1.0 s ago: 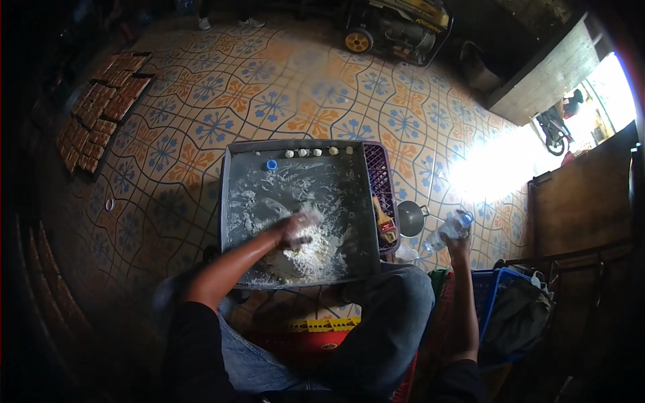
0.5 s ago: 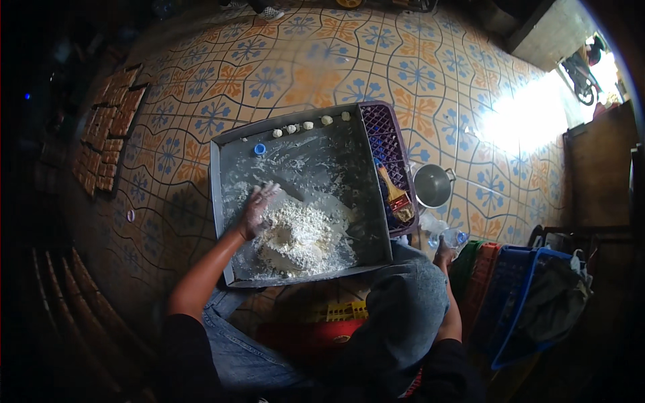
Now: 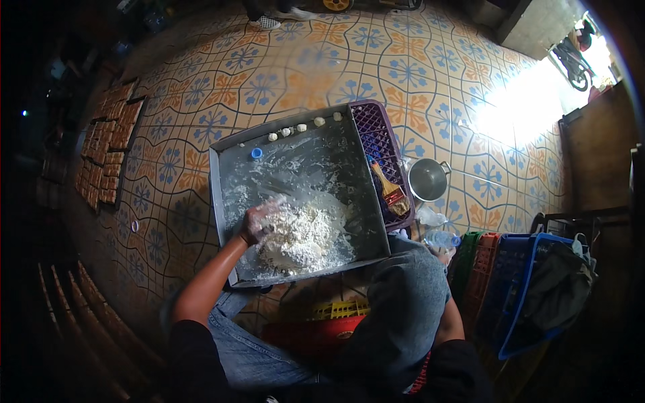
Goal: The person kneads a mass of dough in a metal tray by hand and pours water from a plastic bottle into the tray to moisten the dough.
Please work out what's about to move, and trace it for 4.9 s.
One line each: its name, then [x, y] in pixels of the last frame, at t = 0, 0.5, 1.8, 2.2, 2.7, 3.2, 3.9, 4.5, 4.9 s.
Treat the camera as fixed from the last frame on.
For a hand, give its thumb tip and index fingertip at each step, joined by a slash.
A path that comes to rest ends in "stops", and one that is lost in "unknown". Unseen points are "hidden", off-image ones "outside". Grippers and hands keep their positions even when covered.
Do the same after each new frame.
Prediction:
clear plastic water bottle: [441, 242] hidden [381, 208] [364, 200] [368, 201] [367, 200] [362, 204] [361, 206] [356, 206]
floury dough mass: [300, 235] [302, 243] [281, 248] [273, 253] stops
left hand: [276, 230]/[285, 209] [292, 239]/[298, 215] [272, 206]/[277, 200] [268, 202]/[272, 197] [271, 206]/[272, 199] stops
right hand: [429, 249]/[437, 248] [466, 252]/[479, 243] [380, 228]/[366, 190] [355, 223]/[341, 186] [364, 215]/[344, 186] [365, 215]/[341, 187] [361, 218]/[331, 194] stops

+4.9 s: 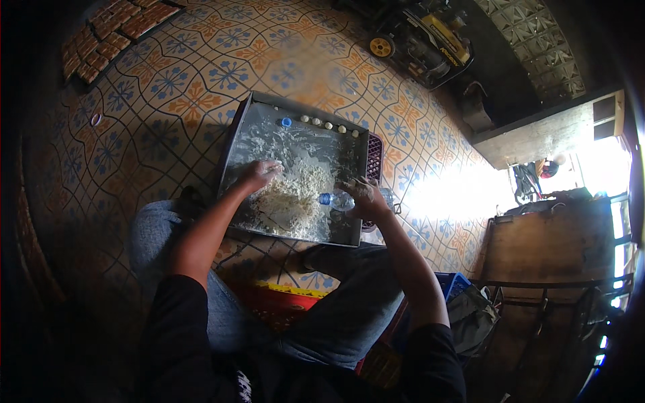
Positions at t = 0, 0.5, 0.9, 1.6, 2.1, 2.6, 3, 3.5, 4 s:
clear plastic water bottle: [354, 200] [352, 200] [354, 201] [360, 191] [412, 228] [395, 275] [370, 275] hidden hidden
floury dough mass: [288, 204] [288, 204] [288, 204] [288, 204] [300, 193] [317, 194] [324, 187] [315, 201] [313, 195]
left hand: [278, 170]/[278, 167] [279, 170]/[278, 167] [279, 170]/[279, 168] [281, 171]/[280, 168] [293, 162]/[296, 143] [310, 196]/[324, 176] [312, 188]/[326, 170] [297, 215]/[313, 202] [297, 177]/[303, 153]
right hand: [346, 212]/[337, 184] [346, 211]/[336, 185] [348, 211]/[336, 185] [352, 205]/[351, 176] [406, 231]/[422, 218] [380, 269]/[386, 276] [363, 273]/[368, 277] [393, 285]/[403, 285] [347, 182]/[348, 171]

